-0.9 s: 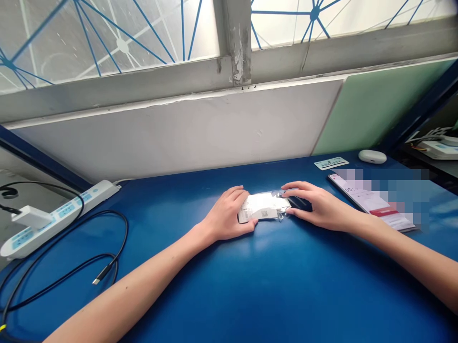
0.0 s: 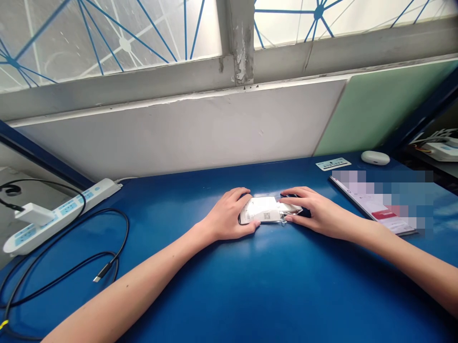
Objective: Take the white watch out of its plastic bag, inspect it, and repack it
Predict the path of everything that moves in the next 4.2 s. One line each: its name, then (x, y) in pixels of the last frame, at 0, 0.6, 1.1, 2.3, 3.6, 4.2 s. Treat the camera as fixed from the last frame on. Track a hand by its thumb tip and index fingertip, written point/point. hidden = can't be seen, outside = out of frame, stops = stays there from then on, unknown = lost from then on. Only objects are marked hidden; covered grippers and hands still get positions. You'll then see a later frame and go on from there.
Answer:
white wristwatch: (286, 207) (290, 180) (287, 191) (286, 205) (252, 174) (263, 156)
clear plastic bag with white label: (263, 210) (264, 207) (267, 210) (273, 213) stops
left hand: (257, 224)/(254, 202) (254, 221)/(251, 199) (255, 226)/(251, 202) (270, 220)/(274, 214) (268, 198)/(275, 209) (263, 197)/(270, 218)
right hand: (286, 217)/(277, 204) (302, 187)/(294, 176) (296, 198)/(285, 183) (292, 213)/(286, 202) (247, 167)/(231, 175) (261, 147)/(245, 153)

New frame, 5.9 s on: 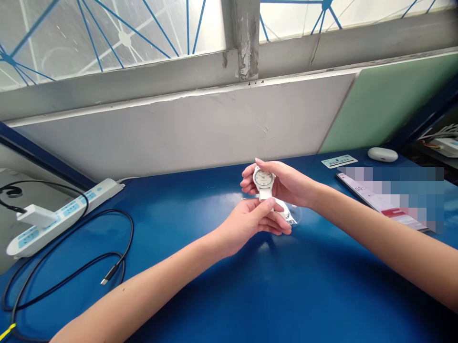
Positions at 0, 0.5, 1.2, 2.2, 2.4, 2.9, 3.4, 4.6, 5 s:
white wristwatch: (263, 178) (266, 182) (266, 184) (261, 180) (275, 199) (284, 201) (292, 199) (289, 202) (282, 207)
clear plastic bag with white label: (286, 212) (286, 212) (286, 212) (286, 212) (286, 212) (282, 215) (277, 210) stops
left hand: (280, 196)/(284, 216) (286, 201)/(290, 213) (281, 198)/(287, 213) (256, 194)/(259, 195) (265, 206)/(268, 202) (278, 224)/(272, 200) (273, 221)/(269, 203) stops
right hand: (253, 160)/(246, 176) (255, 161)/(243, 167) (257, 154)/(243, 168) (272, 177)/(261, 173) (290, 204)/(281, 196) (302, 206)/(288, 198) (311, 204)/(298, 199) (304, 202)/(295, 201) (300, 209)/(283, 201)

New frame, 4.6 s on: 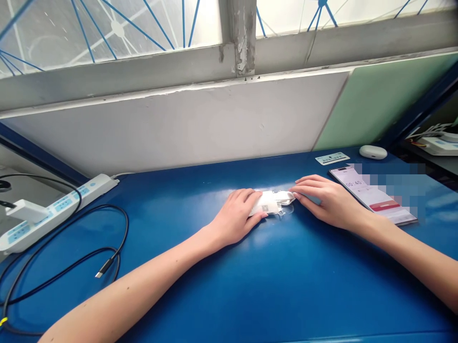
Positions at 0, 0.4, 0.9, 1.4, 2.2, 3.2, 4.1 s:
left hand: (266, 215)/(267, 199) (267, 214)/(265, 199) (266, 215)/(265, 198) (267, 220)/(265, 198) (270, 225)/(268, 196) (267, 222)/(269, 198) (268, 221)/(273, 199)
right hand: (298, 198)/(289, 197) (293, 205)/(278, 197) (295, 205)/(284, 203) (290, 210)/(279, 203) (287, 213)/(274, 203) (285, 214)/(270, 199) (296, 202)/(276, 198)

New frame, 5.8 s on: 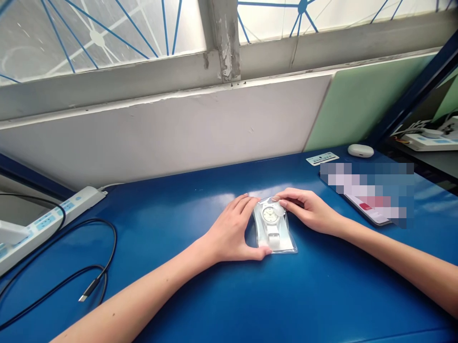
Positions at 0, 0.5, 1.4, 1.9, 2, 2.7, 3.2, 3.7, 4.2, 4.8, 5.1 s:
white wristwatch: (270, 216) (269, 215) (269, 213) (268, 211) (268, 210) (267, 213) (265, 213) (265, 212) (267, 210) (268, 207) hidden
clear plastic bag with white label: (274, 227) (274, 225) (271, 222) (270, 219) (270, 219) (264, 214) (263, 213) (263, 213) (266, 211) stops
left hand: (268, 254)/(263, 201) (269, 252)/(262, 203) (274, 255)/(264, 201) (272, 248)/(260, 199) (270, 245)/(258, 197) (262, 233)/(257, 201) (262, 230)/(252, 202) (261, 231)/(252, 202) (259, 222)/(252, 204) (257, 224)/(252, 189) (260, 227)/(253, 198)
right hand: (279, 202)/(272, 204) (278, 211)/(270, 198) (289, 249)/(269, 195) (289, 240)/(271, 193) (288, 239)/(270, 194) (285, 225)/(271, 197) (285, 228)/(270, 197) (285, 226)/(269, 195) (284, 220)/(269, 202) (282, 204)/(275, 190) (282, 202)/(276, 192)

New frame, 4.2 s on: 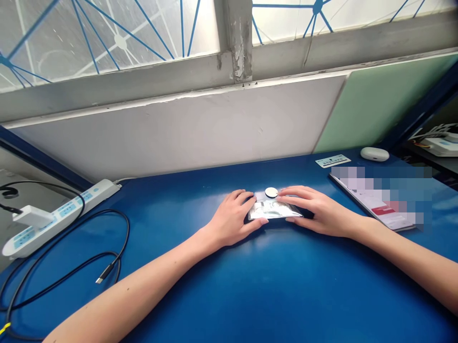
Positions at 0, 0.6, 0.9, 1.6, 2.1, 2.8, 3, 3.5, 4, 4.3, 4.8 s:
left hand: (265, 221)/(259, 202) (263, 222)/(259, 187) (265, 226)/(259, 197) (264, 230)/(260, 197) (263, 229)/(259, 200) (262, 233)/(256, 205) (263, 228)/(261, 199) (270, 223)/(266, 201) (270, 223)/(265, 203) stops
right hand: (290, 219)/(276, 201) (289, 204)/(283, 189) (289, 202)/(283, 191) (296, 225)/(281, 191) (292, 225)/(281, 193) (283, 219)/(275, 196) (283, 213)/(274, 198) (294, 206)/(275, 193) (294, 206)/(273, 197) (292, 204)/(271, 197) (291, 204)/(271, 197)

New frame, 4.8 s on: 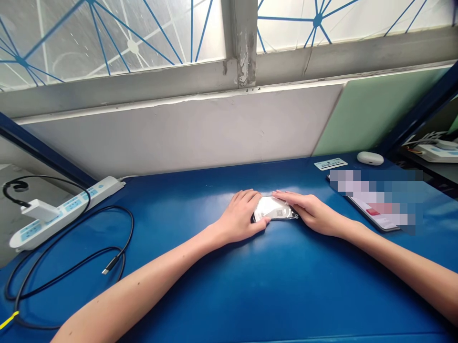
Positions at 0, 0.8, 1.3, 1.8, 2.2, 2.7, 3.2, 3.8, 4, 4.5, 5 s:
white wristwatch: hidden hidden hidden hidden hidden hidden hidden (283, 202) (284, 202) (285, 206) (292, 187)
clear plastic bag with white label: (273, 208) (269, 207) (270, 209) (270, 208) (270, 211) (271, 212) (270, 210) (263, 204) (262, 205) (265, 209) (267, 206)
left hand: (268, 219)/(266, 204) (262, 219)/(262, 204) (269, 225)/(265, 200) (268, 220)/(264, 206) (269, 224)/(267, 206) (269, 226)/(266, 207) (267, 224)/(264, 205) (259, 218)/(259, 196) (258, 217)/(258, 196) (263, 222)/(262, 200) (261, 219)/(260, 200)
right hand: (290, 203)/(271, 196) (292, 202)/(277, 198) (291, 206)/(283, 209) (288, 214)/(278, 205) (286, 214)/(281, 212) (286, 216)/(279, 213) (289, 215)/(281, 210) (296, 206)/(287, 201) (298, 207)/(291, 203) (286, 217)/(277, 203) (301, 192)/(292, 185)

